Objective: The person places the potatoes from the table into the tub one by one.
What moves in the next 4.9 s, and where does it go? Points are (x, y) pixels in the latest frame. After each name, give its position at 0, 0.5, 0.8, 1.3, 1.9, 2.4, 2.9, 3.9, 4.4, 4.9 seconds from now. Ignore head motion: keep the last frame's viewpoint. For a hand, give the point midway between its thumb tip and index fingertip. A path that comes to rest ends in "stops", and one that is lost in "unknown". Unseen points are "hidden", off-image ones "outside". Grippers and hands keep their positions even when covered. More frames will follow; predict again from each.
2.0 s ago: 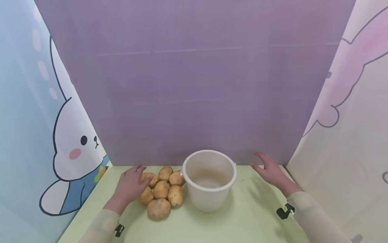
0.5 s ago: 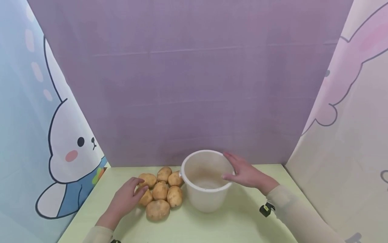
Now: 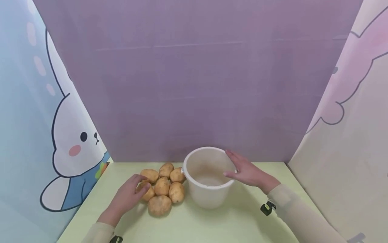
large yellow-brown potato: (159, 205) (159, 205) (159, 205) (161, 204) (162, 204) (162, 205) (160, 199) (159, 178) (168, 168) (180, 162)
left hand: (147, 183) (158, 195) (161, 202) (164, 206) (162, 206) (163, 206) (161, 199) (160, 178) (170, 170) (182, 164)

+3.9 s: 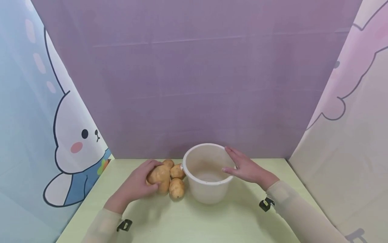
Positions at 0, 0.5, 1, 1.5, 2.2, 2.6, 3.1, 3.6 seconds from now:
large yellow-brown potato: (159, 175) (168, 165) (179, 159) (191, 154) (203, 151) (208, 151) (212, 154) (214, 154)
left hand: (160, 175) (169, 167) (181, 161) (192, 156) (204, 153) (207, 154) (210, 156) (213, 157)

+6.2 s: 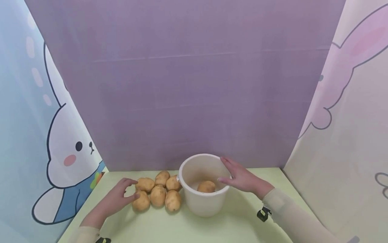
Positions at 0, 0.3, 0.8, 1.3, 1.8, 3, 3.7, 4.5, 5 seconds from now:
rounded yellow-brown potato: (141, 201) (141, 201) (142, 200) (142, 200) (142, 202) (145, 191) (148, 183) (155, 176) (166, 169)
left hand: (138, 189) (139, 194) (144, 197) (145, 199) (146, 200) (151, 190) (153, 183) (158, 176) (171, 169)

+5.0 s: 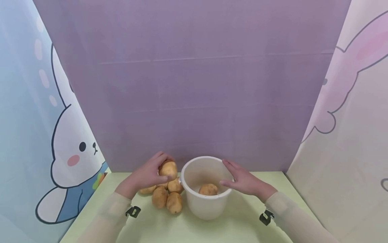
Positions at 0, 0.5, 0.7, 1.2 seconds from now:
rounded yellow-brown potato: (168, 171) (179, 168) (183, 168) (190, 168)
left hand: (172, 171) (184, 169) (187, 169) (194, 169)

